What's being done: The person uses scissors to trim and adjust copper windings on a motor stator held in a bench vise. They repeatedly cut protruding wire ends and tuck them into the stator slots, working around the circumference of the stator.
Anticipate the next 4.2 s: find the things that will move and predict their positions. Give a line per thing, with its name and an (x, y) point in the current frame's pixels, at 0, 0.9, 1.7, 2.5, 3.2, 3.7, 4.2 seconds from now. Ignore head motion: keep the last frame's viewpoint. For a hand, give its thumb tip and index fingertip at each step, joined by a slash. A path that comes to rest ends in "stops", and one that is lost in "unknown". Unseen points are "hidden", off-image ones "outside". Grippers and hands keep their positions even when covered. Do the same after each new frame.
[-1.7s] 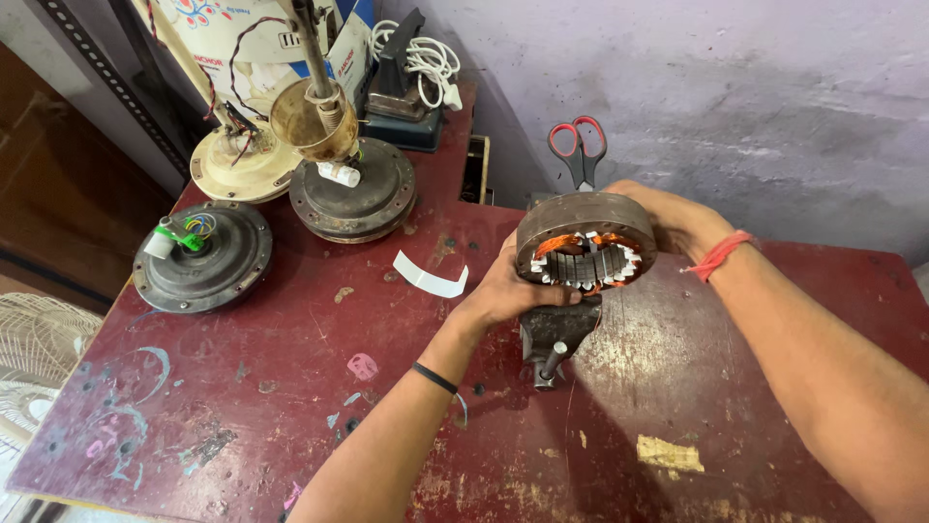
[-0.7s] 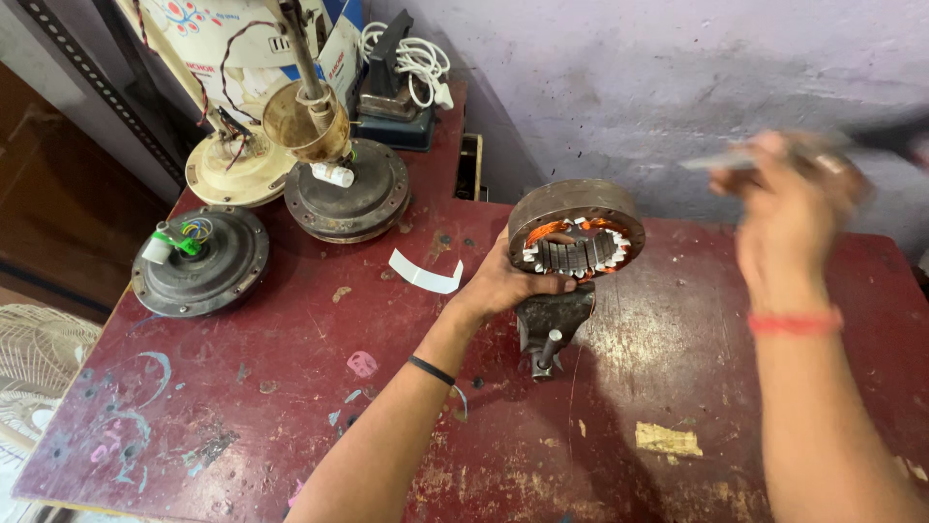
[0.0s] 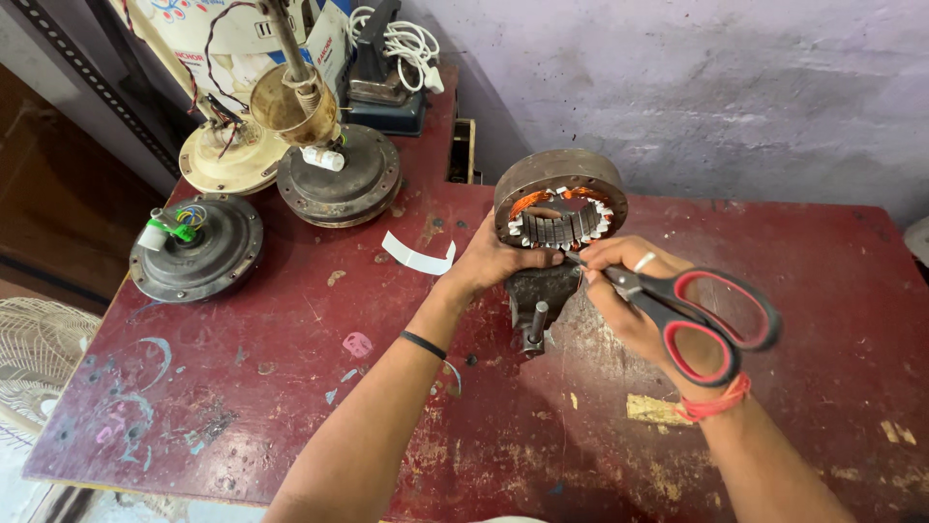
red and black handled scissors: (653, 293) (649, 334) (579, 344) (563, 348) (555, 334) (546, 337) (546, 337)
left hand: (559, 260)/(554, 217) (549, 265)/(556, 217) (542, 267)/(553, 219) (541, 268)/(548, 223) (538, 262)/(539, 216) (544, 260)/(543, 212) (544, 260)/(537, 205)
right hand: (593, 272)/(596, 265) (590, 289)/(595, 283) (544, 281)/(550, 273) (536, 285)/(541, 279) (532, 266)/(541, 270) (518, 297)/(543, 262) (527, 279)/(542, 273)

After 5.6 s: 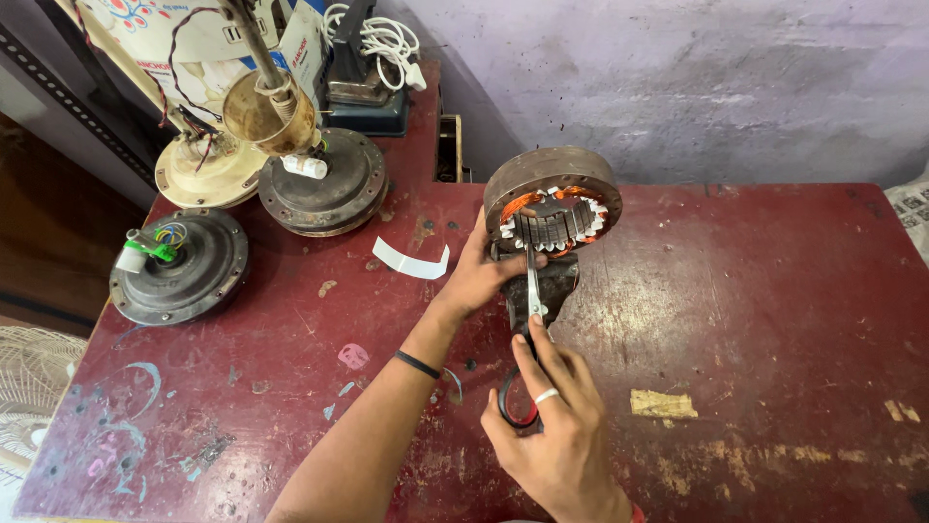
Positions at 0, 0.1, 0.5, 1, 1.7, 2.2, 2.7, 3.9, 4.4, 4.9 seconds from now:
red and black handled scissors: (534, 328) (543, 330) (552, 329) (548, 328) (675, 375) (715, 134) (570, 124) (551, 130) (563, 128) (556, 133)
right hand: (497, 397)/(521, 337) (513, 397)/(534, 334) (535, 395)/(547, 336) (515, 441)/(526, 363) (628, 356)/(630, 334) (678, 128)/(676, 124) (559, 143)/(546, 150) (533, 159)/(530, 165) (548, 151)/(543, 160) (542, 174)/(542, 181)

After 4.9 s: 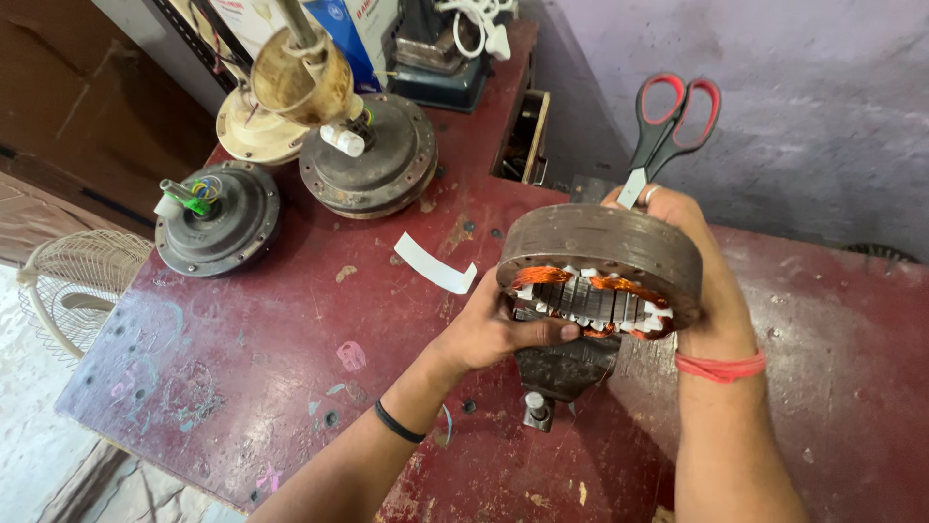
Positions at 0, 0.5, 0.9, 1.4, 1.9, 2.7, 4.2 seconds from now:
red and black handled scissors: (642, 169) (688, 161) (661, 147) (663, 153) (660, 150) (683, 199) (679, 499)
left hand: (572, 336)/(579, 281) (568, 352)/(566, 240) (565, 351)/(583, 274) (565, 362)/(582, 280) stops
right hand: (608, 220)/(606, 229) (650, 198)/(645, 209) (633, 194)/(628, 202) (647, 203)/(632, 208) (641, 200)/(630, 203) (669, 213)/(652, 232) (577, 366)/(609, 283)

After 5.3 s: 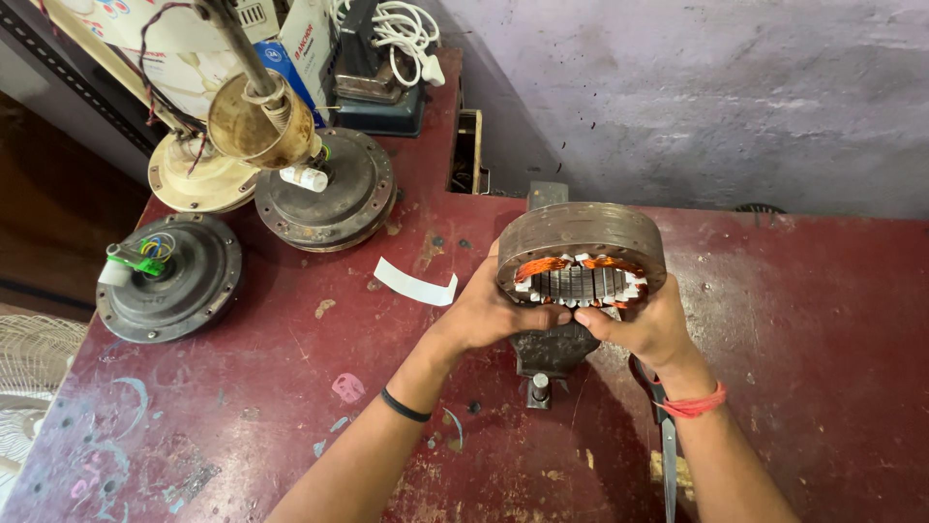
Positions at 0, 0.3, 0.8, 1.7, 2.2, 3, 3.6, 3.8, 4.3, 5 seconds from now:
thin copper wire strand: hidden hidden (592, 329) (600, 358) (588, 431) (592, 357) (572, 422) (572, 423) (560, 466) (596, 350)
left hand: (561, 322)/(549, 239) (561, 324)/(552, 243) (560, 313)/(562, 265) (561, 310)/(557, 249) (562, 312)/(557, 259) (562, 315)/(559, 255) (571, 328)/(547, 253) (522, 333)/(498, 284) (571, 396)/(587, 381) (567, 350)/(556, 336)
right hand: (583, 317)/(588, 260) (579, 318)/(584, 266) (595, 323)/(599, 313) (605, 369)/(608, 352) (595, 444)/(589, 445) (598, 351)/(592, 343) outside outside outside (627, 318)/(633, 320)

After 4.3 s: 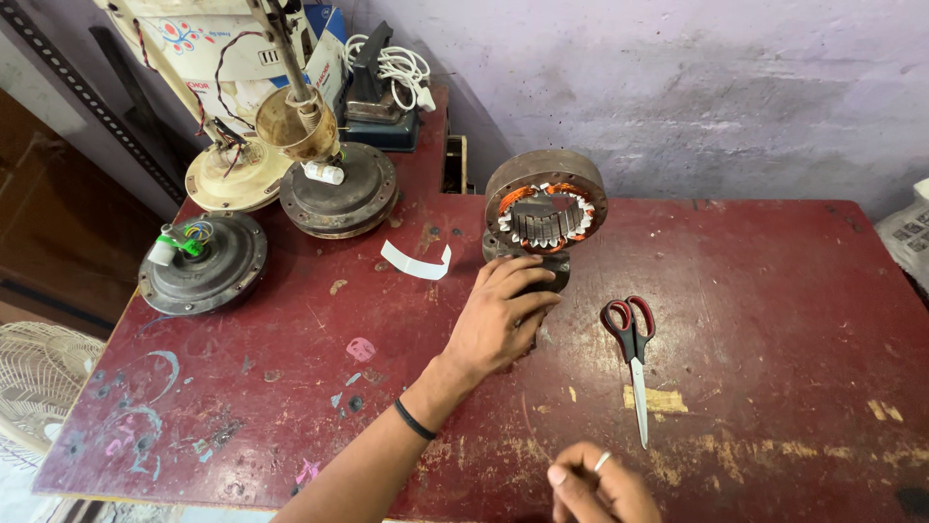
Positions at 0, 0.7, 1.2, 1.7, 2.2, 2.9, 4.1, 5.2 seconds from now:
thin copper wire strand: (540, 378) (556, 248) (557, 222) (545, 218) (533, 260) (548, 261) (532, 295) (528, 308)
left hand: (545, 313)/(557, 299) (540, 275)/(531, 268) (457, 171)/(510, 195) (486, 173)/(519, 197) (472, 221)/(511, 205) (534, 257)/(531, 212) (533, 258)/(539, 219) (532, 261)/(530, 215)
right hand: (555, 475)/(554, 478) (579, 230)/(584, 235) (563, 215)/(567, 231) (553, 219)/(562, 221) (536, 257)/(549, 245) (550, 255)/(558, 250) (544, 275)/(550, 272) (538, 282)/(547, 271)

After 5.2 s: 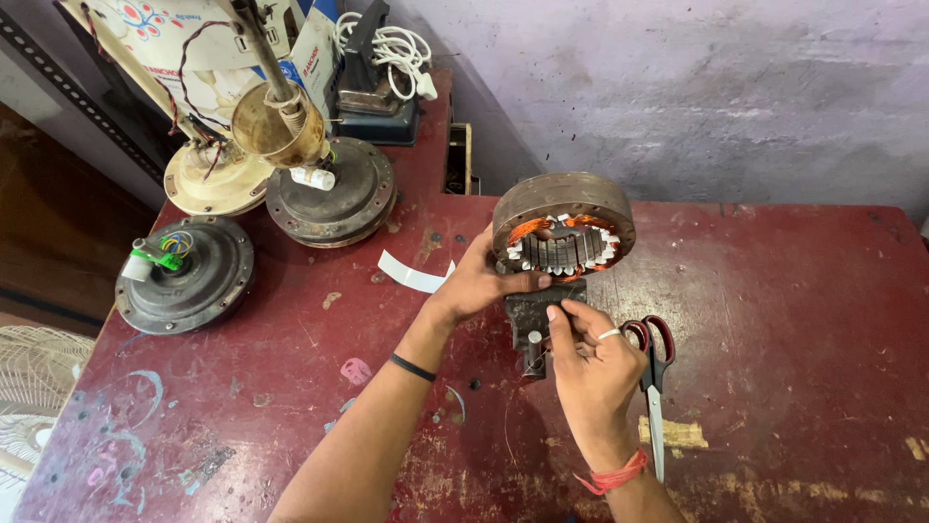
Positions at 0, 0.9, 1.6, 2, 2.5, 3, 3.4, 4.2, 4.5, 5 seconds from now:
left hand: (546, 286)/(543, 232) (545, 287)/(547, 241) (542, 283)/(533, 218) (546, 280)/(545, 233) (553, 271)/(540, 228) (534, 280)/(524, 221) (535, 286)/(534, 239) (549, 282)/(532, 212) stops
right hand: (555, 313)/(564, 300) (553, 323)/(565, 308) (563, 281)/(572, 227) (569, 282)/(582, 214) (565, 274)/(575, 225) (565, 280)/(569, 240) (562, 284)/(571, 238) (566, 280)/(574, 226) (566, 283)/(573, 227) (570, 288)/(562, 223)

